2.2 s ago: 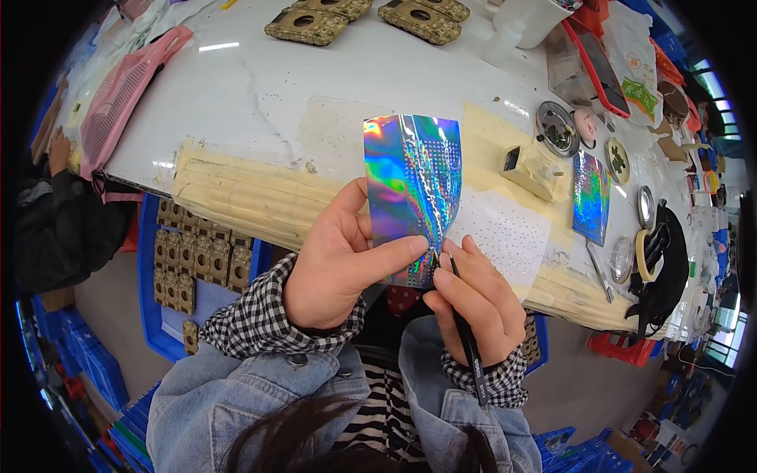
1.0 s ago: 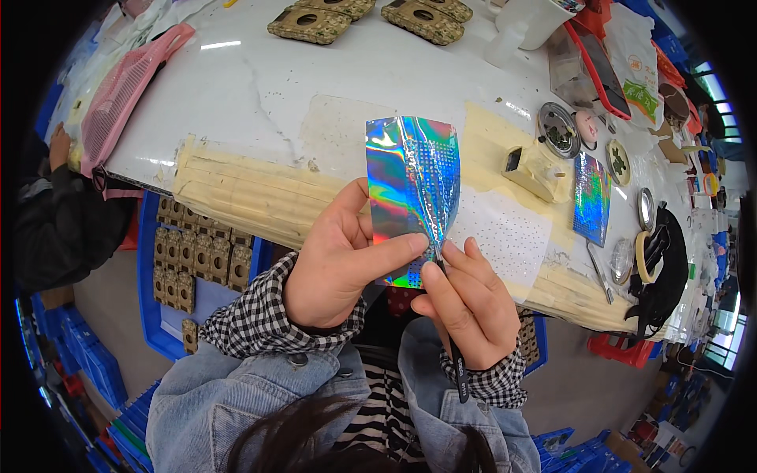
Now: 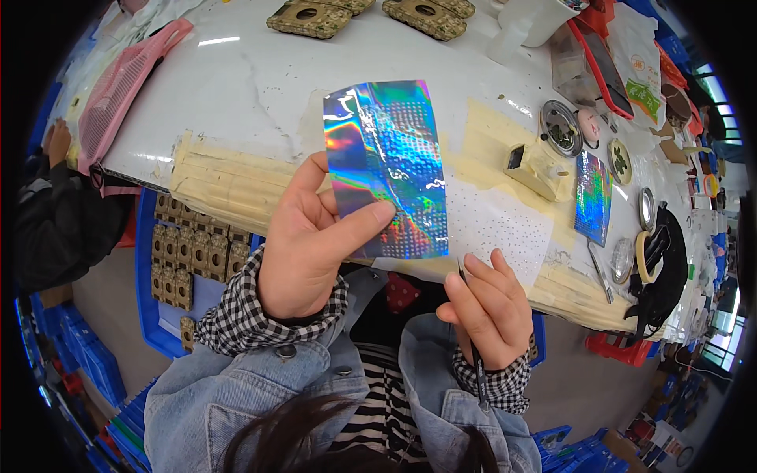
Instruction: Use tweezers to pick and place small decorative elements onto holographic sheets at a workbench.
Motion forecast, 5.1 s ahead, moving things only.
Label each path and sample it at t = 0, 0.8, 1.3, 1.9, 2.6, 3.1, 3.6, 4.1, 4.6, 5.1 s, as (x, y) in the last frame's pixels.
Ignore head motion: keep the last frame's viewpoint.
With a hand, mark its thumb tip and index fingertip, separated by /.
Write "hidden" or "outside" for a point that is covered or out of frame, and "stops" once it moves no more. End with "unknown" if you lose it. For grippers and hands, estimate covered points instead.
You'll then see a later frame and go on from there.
holographic sticker sheet: (387, 169) (379, 163) (397, 169) (418, 191) (409, 190) (411, 194) (412, 194) (412, 194) (372, 160) (373, 164)
black tweezers: (473, 337) (454, 323) (503, 341) (475, 327) (479, 326) (468, 331) (453, 326) (463, 332) (469, 319) (457, 315)
left hand: (386, 205)/(367, 152) (378, 198)/(360, 148) (401, 217)/(401, 173) (422, 243)/(425, 201) (420, 243)/(417, 187) (424, 239)/(418, 187) (422, 238)/(415, 187) (421, 241)/(418, 188) (374, 195)/(363, 150) (375, 196)/(366, 152)
right hand: (432, 304)/(446, 277) (432, 283)/(432, 258) (455, 314)/(485, 288) (424, 294)/(450, 267) (428, 288)/(452, 256) (421, 292)/(442, 262) (412, 298)/(425, 268) (416, 301)/(430, 268) (437, 286)/(446, 259) (430, 283)/(438, 260)

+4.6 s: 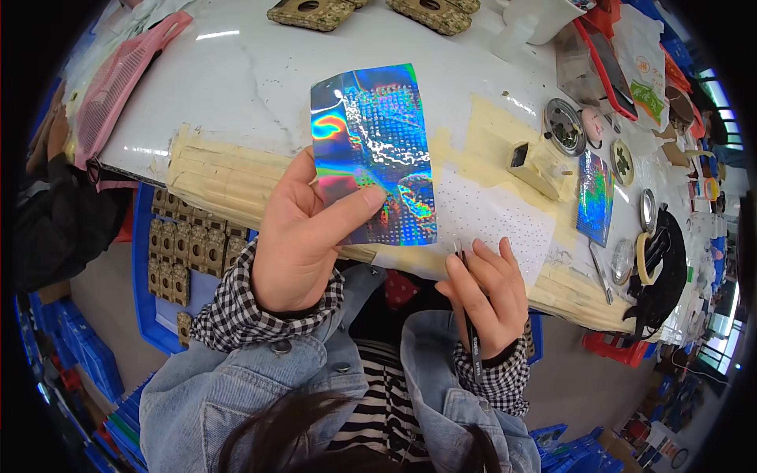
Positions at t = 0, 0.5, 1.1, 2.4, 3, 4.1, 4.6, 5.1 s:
holographic sticker sheet: (375, 155) (376, 159) (416, 185) (420, 191) stops
black tweezers: (471, 318) (458, 314) (497, 345) (478, 333) stops
left hand: (377, 191)/(366, 145) (378, 192)/(369, 146) (418, 235)/(429, 206) (429, 249)/(438, 221) (430, 250)/(440, 221) (430, 248)/(436, 216) stops
right hand: (438, 284)/(449, 257) (431, 282)/(440, 258) (448, 316)/(478, 290) (436, 289)/(454, 268) (442, 288)/(454, 266) (447, 281)/(455, 264) (444, 281)/(455, 265) (441, 284)/(455, 267)

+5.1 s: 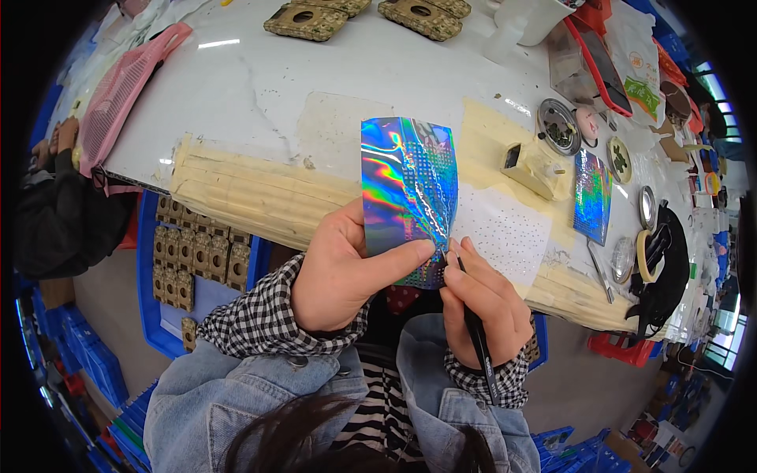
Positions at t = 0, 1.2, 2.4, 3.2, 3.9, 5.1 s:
holographic sticker sheet: (409, 199) (413, 196) (430, 100) (424, 83) (417, 78) (411, 75)
black tweezers: (475, 329) (455, 328) (656, 133) (643, 112) (649, 112) (638, 108)
left hand: (423, 253)/(428, 217) (423, 243)/(428, 210) (420, 120)/(432, 80) (416, 120)/(429, 81) (409, 117)/(421, 77) (398, 116)/(412, 75)
right hand: (436, 285)/(447, 267) (419, 297)/(431, 270) (640, 93)/(632, 95) (628, 75)/(622, 81) (637, 77)/(633, 82) (628, 70)/(618, 72)

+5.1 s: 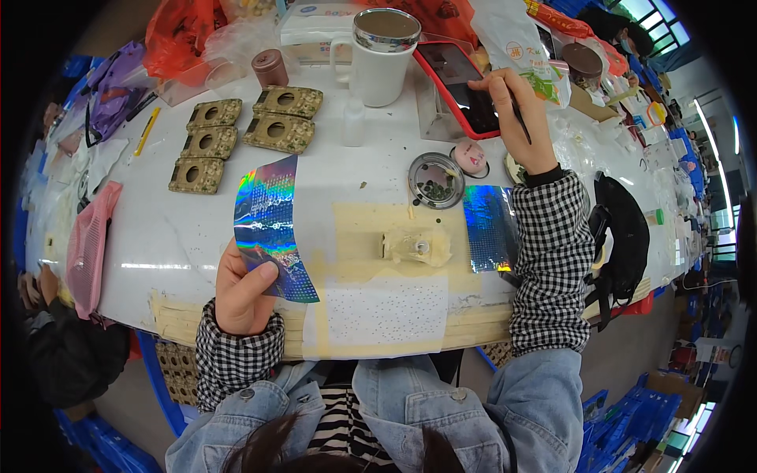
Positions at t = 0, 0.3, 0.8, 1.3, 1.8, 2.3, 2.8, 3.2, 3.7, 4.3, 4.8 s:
holographic sticker sheet: (269, 228) (268, 228) (271, 228) (275, 229) (275, 231) (277, 228) (269, 238) (295, 291) (328, 299) (317, 294) (316, 294)
black tweezers: (518, 115) (534, 106) (524, 106) (521, 101) (521, 100) (555, 105) (682, 216) (442, 414) (399, 387) (397, 387) (392, 392)
left hand: (269, 270)/(271, 224) (270, 268)/(272, 223) (274, 268)/(276, 222) (275, 270)/(279, 222) (277, 270)/(279, 220) (278, 263)/(281, 217) (280, 262)/(280, 227) (308, 321)/(297, 274) (338, 328)/(314, 278) stops
right hand: (494, 80)/(487, 84) (518, 72)/(503, 75) (506, 76)/(495, 74) (501, 71)/(490, 71) (504, 72)/(495, 76) (545, 66)/(524, 67) (726, 226)/(658, 111) (436, 465)/(418, 354) (369, 357)/(365, 349) (368, 354)/(363, 345) (359, 355)/(356, 341)

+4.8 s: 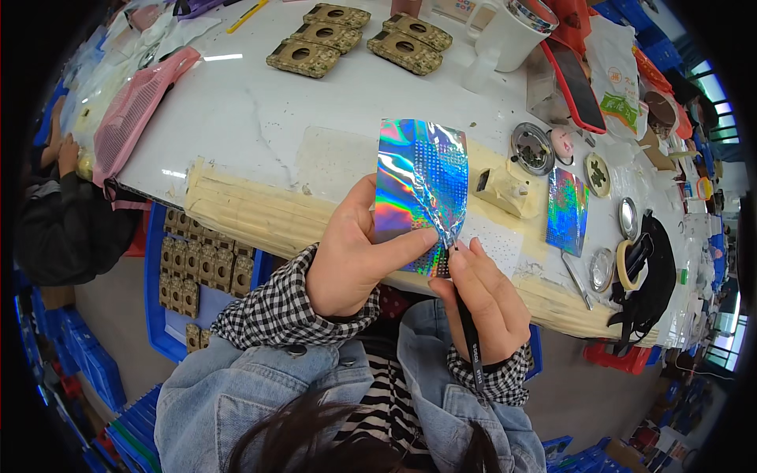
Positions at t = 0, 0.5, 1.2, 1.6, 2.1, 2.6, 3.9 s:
right hand: (436, 279)/(454, 253) (431, 290)/(439, 262) (431, 289)/(438, 259) (433, 291)/(441, 265) (434, 296)/(447, 272) (431, 297)/(440, 270) (436, 293)/(445, 267)

